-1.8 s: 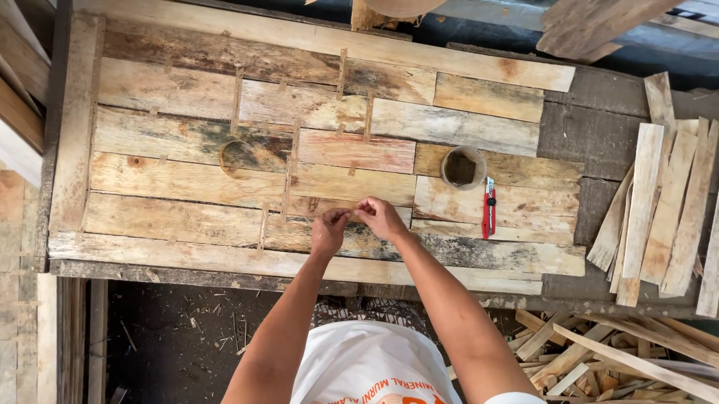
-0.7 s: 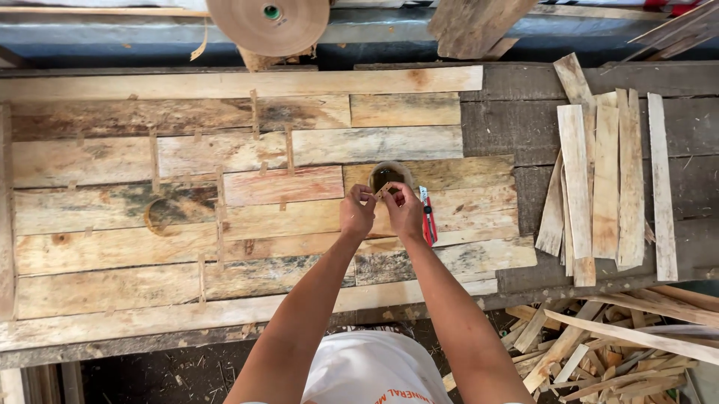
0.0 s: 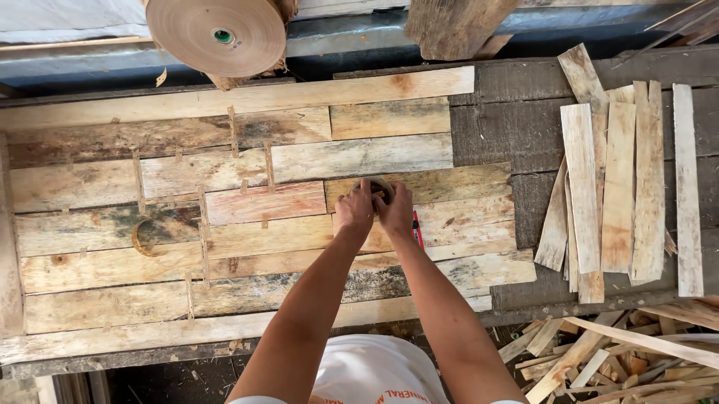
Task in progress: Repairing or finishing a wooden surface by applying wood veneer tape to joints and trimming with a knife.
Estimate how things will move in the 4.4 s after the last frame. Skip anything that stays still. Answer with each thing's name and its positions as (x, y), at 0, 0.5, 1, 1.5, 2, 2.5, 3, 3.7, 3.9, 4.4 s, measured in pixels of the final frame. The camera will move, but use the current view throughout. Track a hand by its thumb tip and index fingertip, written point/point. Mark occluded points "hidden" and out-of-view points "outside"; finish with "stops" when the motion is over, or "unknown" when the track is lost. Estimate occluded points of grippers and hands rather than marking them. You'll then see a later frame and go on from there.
short piece of brown veneer tape: (377, 194) (378, 195) (293, 209) (257, 256) (255, 261) (254, 261) (253, 261) (255, 259) stops
left hand: (365, 199)/(363, 186) (369, 203)/(364, 189) (289, 215)/(288, 213) (253, 263)/(255, 266) (256, 265)/(255, 269) (255, 262)/(256, 272) (253, 262)/(256, 269) (256, 264)/(256, 268) (256, 266)/(255, 270) (263, 267)/(262, 275)
right hand: (373, 197)/(390, 187) (377, 194)/(393, 188) (390, 188)/(400, 182) (276, 247)/(278, 244) (255, 256)/(266, 255) (250, 258)/(265, 255) (250, 260)/(266, 254) (255, 257)/(271, 248) stops

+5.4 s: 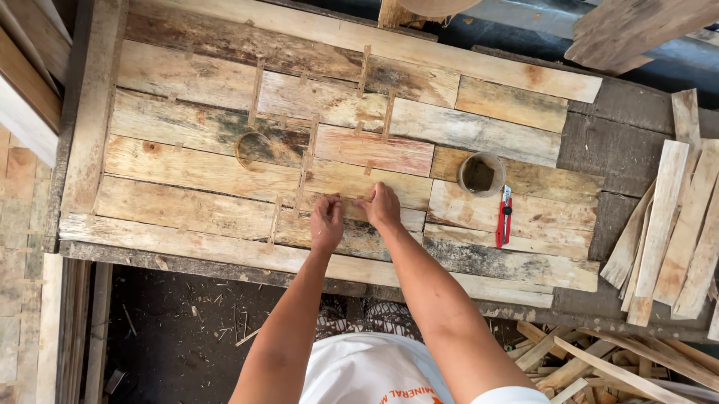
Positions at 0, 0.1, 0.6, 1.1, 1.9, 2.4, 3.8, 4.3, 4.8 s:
short piece of brown veneer tape: (349, 200) (349, 198) (350, 198) (354, 202) (356, 224) (444, 201) (421, 197) (370, 220) (366, 220)
left hand: (338, 203)/(338, 200) (338, 203)/(338, 200) (339, 203)/(338, 200) (333, 212)/(342, 215) (340, 216)/(354, 224) (400, 214)/(398, 217) (357, 236)/(357, 213) (350, 243)/(352, 216) (347, 246)/(361, 219)
right hand: (353, 202)/(374, 195) (354, 201)/(375, 196) (356, 197)/(375, 201) (363, 204)/(359, 202) (359, 227)/(362, 225) (442, 202)/(442, 204) (421, 193)/(426, 193) (368, 221)/(375, 219) (366, 219)/(372, 218)

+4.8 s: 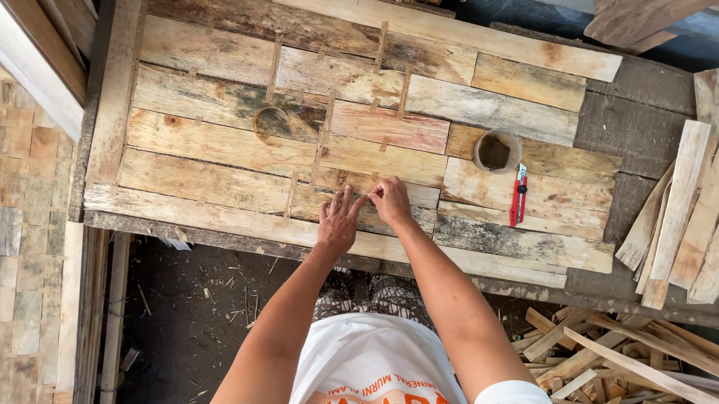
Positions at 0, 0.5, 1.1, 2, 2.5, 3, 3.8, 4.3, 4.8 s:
left hand: (351, 220)/(365, 194) (355, 223)/(367, 193) (355, 221)/(366, 195) (349, 219)/(358, 200) (357, 207)/(353, 194) (363, 203)/(354, 193) (368, 196)/(355, 191) (371, 197)/(355, 190) (369, 203)/(356, 190)

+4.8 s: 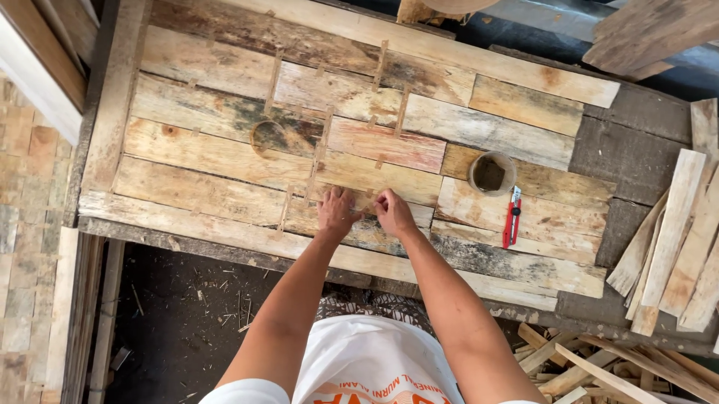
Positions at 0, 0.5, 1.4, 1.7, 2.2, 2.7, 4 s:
long curled strip of brown veneer tape: (266, 137) (266, 137) (266, 137) (253, 146) (323, 193) (362, 210) (365, 208)
left hand: (363, 219)/(351, 206) (360, 220)/(351, 208) (272, 190)/(266, 173) (269, 179)/(263, 153) (329, 203)/(331, 198) (373, 231)/(370, 228) (427, 239)/(427, 220)
right hand: (374, 204)/(378, 202) (370, 203)/(378, 204) (329, 206)/(330, 198) (328, 212)/(329, 205) (339, 221)/(342, 211) (379, 234)/(383, 225) (444, 240)/(452, 227)

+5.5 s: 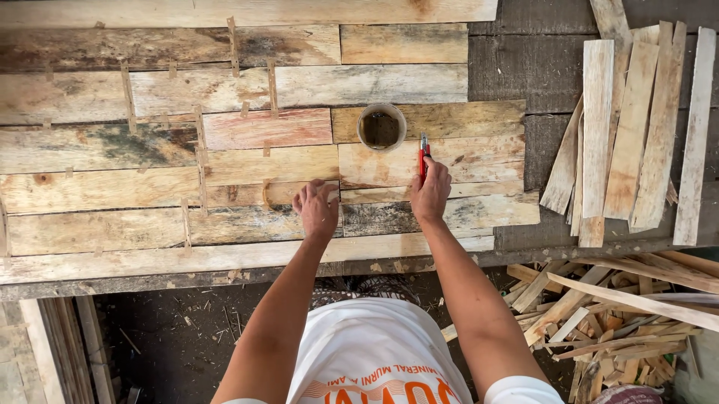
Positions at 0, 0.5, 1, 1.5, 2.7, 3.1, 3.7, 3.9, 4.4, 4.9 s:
red utility knife: (424, 160) (421, 159) (417, 163) (409, 170) (409, 184) stops
long curled strip of brown veneer tape: (268, 195) (269, 196) (270, 196) (270, 195) (267, 193) (265, 193) (261, 192) (267, 194) (309, 205) (329, 204)
left hand: (337, 203)/(335, 188) (344, 204)/(338, 189) (340, 204)/(338, 176) (341, 201)/(342, 176) (272, 204)/(272, 198) (270, 210)/(270, 206) (278, 222)/(274, 207) (274, 218)/(272, 212) (299, 208)/(300, 205) (316, 220)/(317, 220)
right hand: (414, 178)/(427, 158) (413, 179)/(426, 155) (408, 180)/(423, 154) (407, 185)/(416, 158) (354, 202)/(360, 200) (344, 222)/(354, 212) (342, 221)/(352, 220) (346, 214)/(354, 215) (317, 214)/(315, 207) (332, 201)/(332, 202)

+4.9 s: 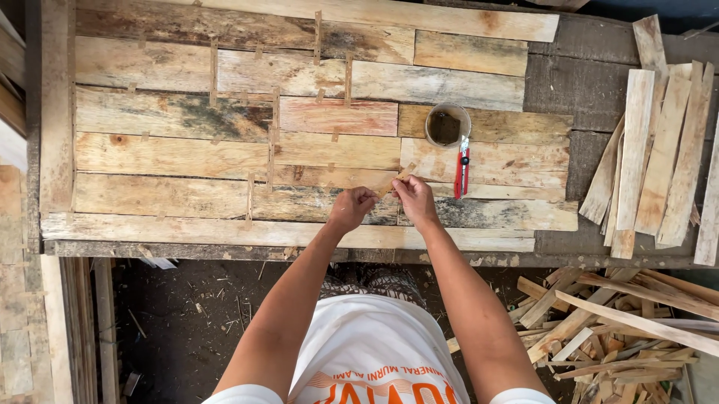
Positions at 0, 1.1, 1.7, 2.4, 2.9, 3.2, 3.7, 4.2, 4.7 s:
long curled strip of brown veneer tape: (390, 185) (432, 179) (449, 153) (443, 131) (448, 126) (447, 130) (433, 147) (423, 148) (418, 155)
left hand: (377, 199)/(375, 200) (425, 186)/(420, 193) (435, 168)/(430, 171) (434, 143)/(422, 140) (435, 140)/(421, 139) (436, 143)/(424, 140) (419, 165)/(415, 160) (410, 168)/(410, 172) (402, 180)/(401, 185)
right hand: (394, 182)/(393, 183) (441, 171)/(441, 172) (457, 147)/(458, 148) (454, 121)/(477, 105) (438, 130)/(475, 108) (439, 133)/(474, 110) (443, 130)/(469, 122) (472, 126)/(481, 125) (436, 135)/(439, 135)

